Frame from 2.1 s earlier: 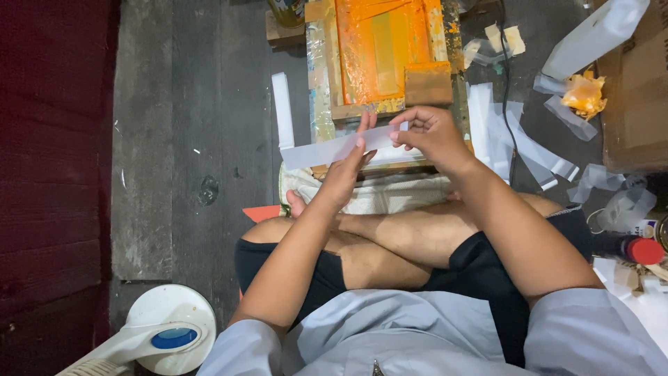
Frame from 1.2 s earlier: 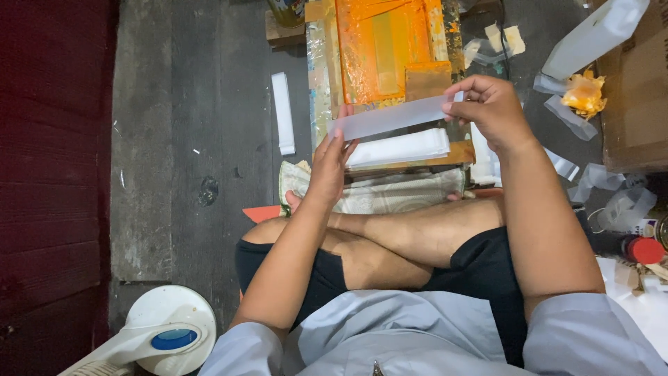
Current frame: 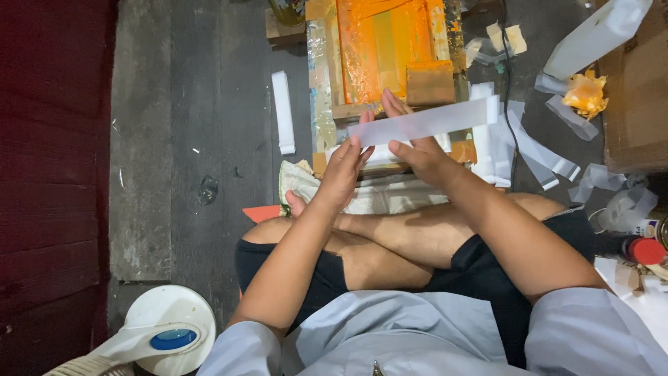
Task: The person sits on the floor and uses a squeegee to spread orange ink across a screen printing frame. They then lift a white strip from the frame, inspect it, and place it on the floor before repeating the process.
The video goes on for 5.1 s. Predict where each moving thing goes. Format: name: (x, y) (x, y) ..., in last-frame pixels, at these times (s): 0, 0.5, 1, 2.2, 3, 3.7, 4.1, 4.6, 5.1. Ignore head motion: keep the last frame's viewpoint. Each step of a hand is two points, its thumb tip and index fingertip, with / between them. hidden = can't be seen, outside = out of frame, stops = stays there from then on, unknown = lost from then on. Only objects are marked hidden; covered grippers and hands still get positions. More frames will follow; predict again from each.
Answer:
translucent white strip: (423, 122) (408, 139) (397, 109) (379, 114) (380, 100) (375, 105) (375, 105) (369, 106) (353, 124)
left hand: (354, 132)/(371, 118) (374, 143)/(391, 144) (333, 125)/(339, 107) (326, 131)/(326, 127) (323, 122)/(315, 113) (318, 122)/(307, 117) (315, 121)/(304, 108) (314, 120)/(312, 100) (335, 124)/(336, 97)
right hand: (390, 142)/(381, 98) (383, 141)/(371, 107) (438, 92)/(432, 61) (432, 102)/(428, 92) (434, 92)/(435, 80) (432, 103)/(432, 85) (432, 100)/(431, 92) (424, 102)/(425, 96) (396, 126)/(398, 118)

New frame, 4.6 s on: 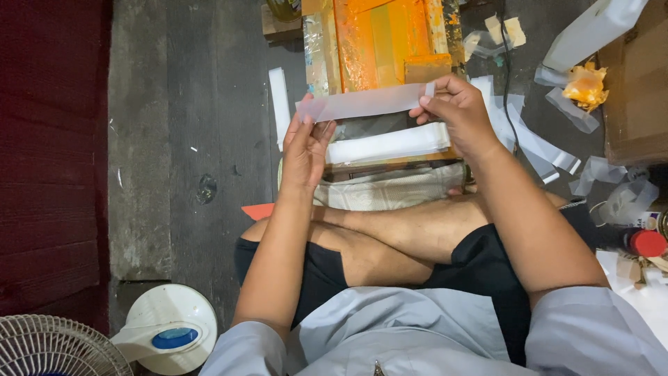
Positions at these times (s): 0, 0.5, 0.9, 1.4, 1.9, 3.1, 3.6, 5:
translucent white strip: (365, 102) (349, 121) (353, 138) (354, 137) (354, 112) (408, 134) (409, 114) (376, 105)
left hand: (310, 117)/(308, 97) (331, 121)/(332, 94) (373, 139)/(366, 108) (366, 134)/(372, 109) (318, 113)/(327, 92) (374, 141)/(383, 147) (350, 132)/(359, 137) (324, 120)/(320, 116)
right hand: (420, 98)/(421, 91) (393, 122)/(394, 114) (373, 147)/(372, 140) (378, 142)/(376, 139) (410, 116)/(411, 115) (377, 139)/(366, 108) (405, 102)/(396, 75) (418, 97)/(424, 97)

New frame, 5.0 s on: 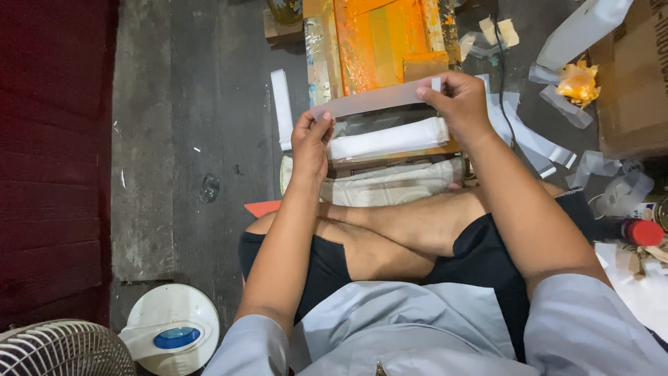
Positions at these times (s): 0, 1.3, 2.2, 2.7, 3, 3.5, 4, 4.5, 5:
translucent white strip: (377, 98) (319, 126) (317, 115) (367, 92) (377, 66) (376, 56) (383, 54) stops
wooden screen printing frame with orange ink: (382, 40) (373, 40) (378, 22) outside outside outside outside outside outside
left hand: (327, 114)/(323, 111) (340, 131)/(338, 118) (331, 129)/(323, 121) (366, 115)/(354, 100) (372, 99)/(368, 94) (400, 122)/(384, 113) (402, 120)/(389, 94) (398, 108)/(387, 80) (375, 87)/(340, 54)
right hand: (418, 89)/(423, 89) (395, 113)/(391, 71) (404, 91)/(410, 67) (409, 10)/outside outside outside (413, 3)/outside (411, 10)/outside (403, 25)/outside

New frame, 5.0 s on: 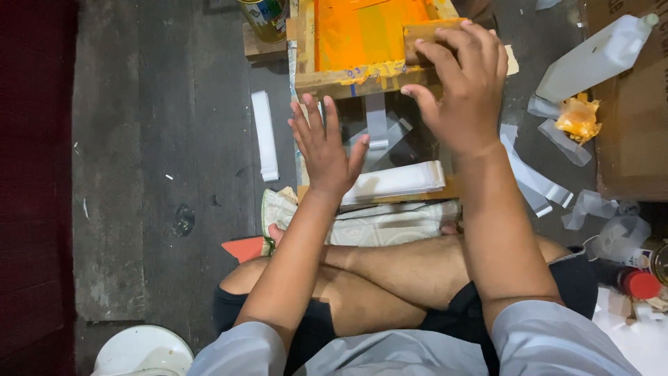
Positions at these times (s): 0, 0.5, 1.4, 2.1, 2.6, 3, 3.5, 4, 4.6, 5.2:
wooden screen printing frame with orange ink: (369, 30) (371, 40) (370, 65) (371, 59) (364, 63) (366, 61) (368, 66) (368, 71) (365, 64) (371, 59)
wooden squeegee: (430, 39) (430, 39) (430, 39) (394, 131) (352, 88) (347, 96) (350, 178) (352, 232) (333, 110) (362, 112)
left hand: (367, 134)/(327, 101) (365, 133)/(330, 106) (362, 143)/(331, 103) (363, 152)/(337, 109) (360, 157)/(336, 113) (362, 161)/(341, 115) (360, 158)/(332, 110) (352, 147)/(332, 116) (360, 155)/(334, 118) (366, 161)/(336, 119)
right hand: (401, 79)/(422, 45) (399, 98)/(417, 57) (397, 144)/(391, 78) (414, 145)/(391, 106) (367, 68)/(347, 41) (367, 82)/(349, 51) (377, 127)/(376, 128) (378, 151)/(371, 139) (361, 74)/(361, 79) (372, 128)/(363, 112)

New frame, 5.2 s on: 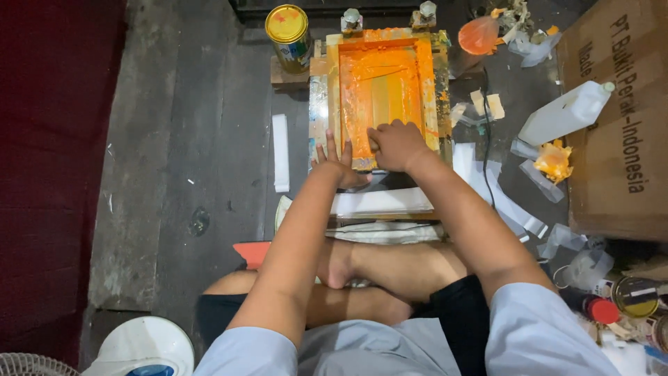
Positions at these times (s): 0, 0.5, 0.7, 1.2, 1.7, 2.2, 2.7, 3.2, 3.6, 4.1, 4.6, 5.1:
wooden squeegee: (378, 144) (381, 148) (390, 121) (382, 111) (377, 122) (374, 152) (390, 128) (384, 110) (380, 125) (381, 149) (383, 114) (380, 110)
right hand: (378, 154)/(372, 140) (379, 149)/(379, 150) (381, 110)/(372, 103) (373, 101)/(369, 84) (376, 124)/(370, 107) (374, 157)/(371, 151) (385, 117)/(380, 114) (376, 100)/(369, 83) (383, 130)/(372, 112) (381, 155)/(377, 151) (377, 103)/(374, 97) (372, 95)/(373, 90)

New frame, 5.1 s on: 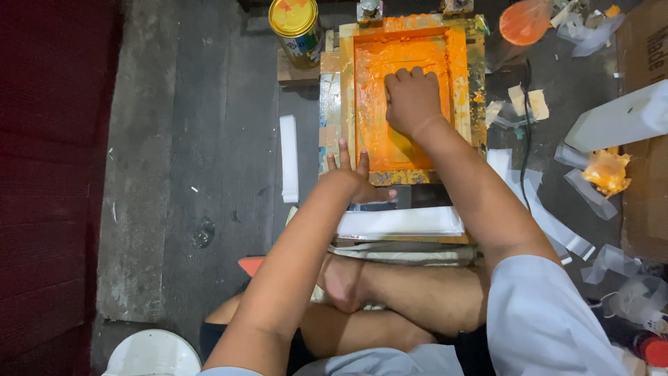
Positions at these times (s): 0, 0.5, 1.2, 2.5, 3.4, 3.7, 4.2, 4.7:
wooden screen printing frame with orange ink: (405, 99) (406, 102) (405, 103) (406, 104) (406, 107) (408, 111) (413, 109) (418, 89)
wooden squeegee: (401, 117) (399, 133) (392, 156) (394, 147) (463, 166) (471, 165) stops
left hand: (398, 196)/(363, 152) (393, 203)/(365, 155) (390, 198)/(364, 154) (398, 198)/(365, 155) (375, 194)/(362, 151) (373, 196)/(351, 139) (376, 203)/(318, 168) (395, 192)/(399, 164)
right hand: (392, 98)/(393, 92) (394, 132)/(392, 113) (384, 153)/(391, 150) (389, 148)/(391, 127) (442, 172)/(433, 147) (437, 193)/(434, 154) (446, 184)/(449, 147) (454, 135)/(494, 106)

